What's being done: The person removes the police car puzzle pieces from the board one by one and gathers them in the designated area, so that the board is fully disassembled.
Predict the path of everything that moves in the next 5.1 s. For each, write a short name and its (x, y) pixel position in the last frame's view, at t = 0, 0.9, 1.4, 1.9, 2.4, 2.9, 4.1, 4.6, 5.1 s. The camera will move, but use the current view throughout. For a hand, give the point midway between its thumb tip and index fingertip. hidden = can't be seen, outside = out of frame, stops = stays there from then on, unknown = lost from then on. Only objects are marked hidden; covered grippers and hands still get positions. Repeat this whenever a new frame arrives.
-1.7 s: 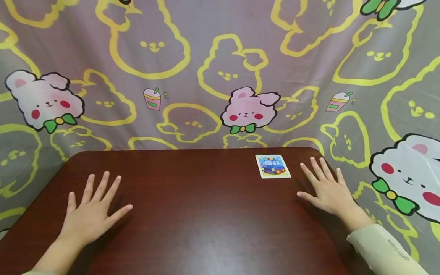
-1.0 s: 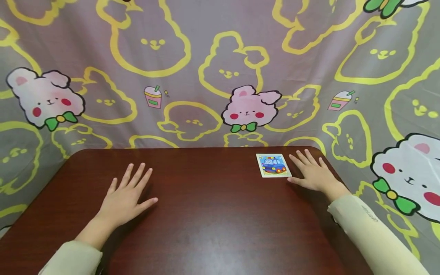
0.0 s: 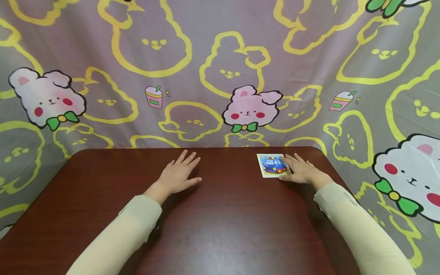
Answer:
police car puzzle board: (274, 166) (269, 168) (261, 174) (253, 178) (246, 182) (238, 188) (210, 207) (202, 218) (197, 224)
blue corner puzzle piece with rainbow: (264, 159) (260, 161) (252, 166) (245, 170) (238, 174) (228, 179) (199, 197) (192, 206) (186, 211)
puzzle piece with police siren lights: (272, 158) (268, 161) (259, 165) (253, 170) (246, 174) (237, 179) (210, 196) (202, 205) (197, 210)
blue corner puzzle piece with sky and cloud: (279, 158) (276, 161) (268, 165) (261, 170) (253, 174) (245, 179) (220, 197) (212, 205) (208, 210)
left hand: (200, 169) (234, 170) (243, 174) (244, 178) (236, 182) (225, 189) (196, 210) (187, 220) (180, 226)
right hand: (280, 167) (277, 172) (269, 177) (261, 182) (255, 186) (248, 191) (224, 212) (216, 221) (211, 226)

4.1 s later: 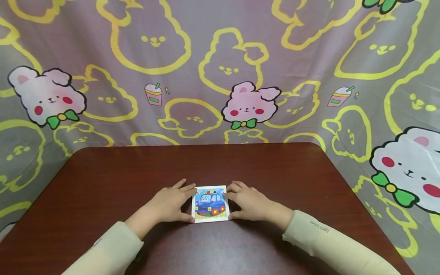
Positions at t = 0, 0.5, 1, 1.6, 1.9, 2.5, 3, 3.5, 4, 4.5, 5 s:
police car puzzle board: (210, 203) (203, 214) (198, 219) stops
blue corner puzzle piece with rainbow: (200, 193) (192, 202) (187, 207) (186, 207) stops
puzzle piece with police siren lights: (210, 192) (203, 201) (198, 206) stops
blue corner puzzle piece with sky and cloud: (220, 192) (213, 201) (208, 206) (207, 205) hidden hidden hidden hidden hidden hidden hidden
left hand: (197, 206) (188, 216) (182, 222) stops
right hand: (224, 208) (217, 217) (212, 221) (199, 207) (192, 206) (189, 209) (189, 209) (189, 208) (189, 207) (186, 206) (185, 204)

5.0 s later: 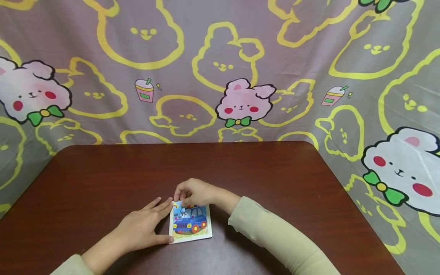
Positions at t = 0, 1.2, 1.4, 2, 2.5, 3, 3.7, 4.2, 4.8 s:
blue corner puzzle piece with rainbow: (179, 205) (213, 200) (220, 198) (229, 195) stops
right hand: (178, 205) (212, 197) (220, 195) (230, 193) (233, 190) (223, 192) (192, 205) (185, 212) (185, 213)

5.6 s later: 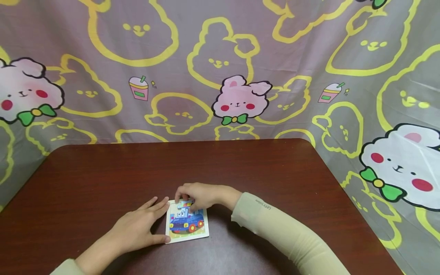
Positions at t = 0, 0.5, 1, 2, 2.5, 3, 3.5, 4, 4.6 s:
puzzle piece with police siren lights: (185, 204) (184, 204) (187, 201) (212, 196) (226, 191) (240, 192) (241, 192) stops
right hand: (181, 209) (181, 207) (183, 201) (208, 195) (222, 192) (236, 191) stops

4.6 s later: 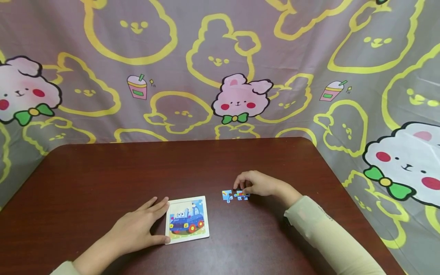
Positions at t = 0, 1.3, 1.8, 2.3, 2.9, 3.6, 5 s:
right hand: (238, 192) (196, 206) (194, 212) (194, 213) (194, 213) (192, 208) (200, 199)

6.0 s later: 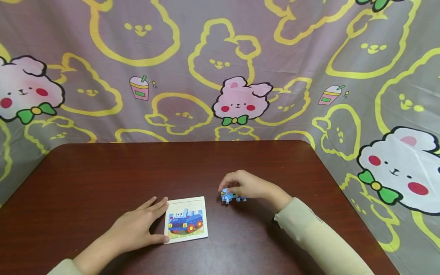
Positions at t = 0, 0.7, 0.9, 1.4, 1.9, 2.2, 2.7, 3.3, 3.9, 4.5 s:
blue corner puzzle piece with sky and cloud: (228, 194) (253, 190) (257, 191) stops
right hand: (223, 192) (250, 188) (254, 188) (254, 192) (254, 190) (253, 188) (224, 191) (185, 208) (180, 217) (179, 217)

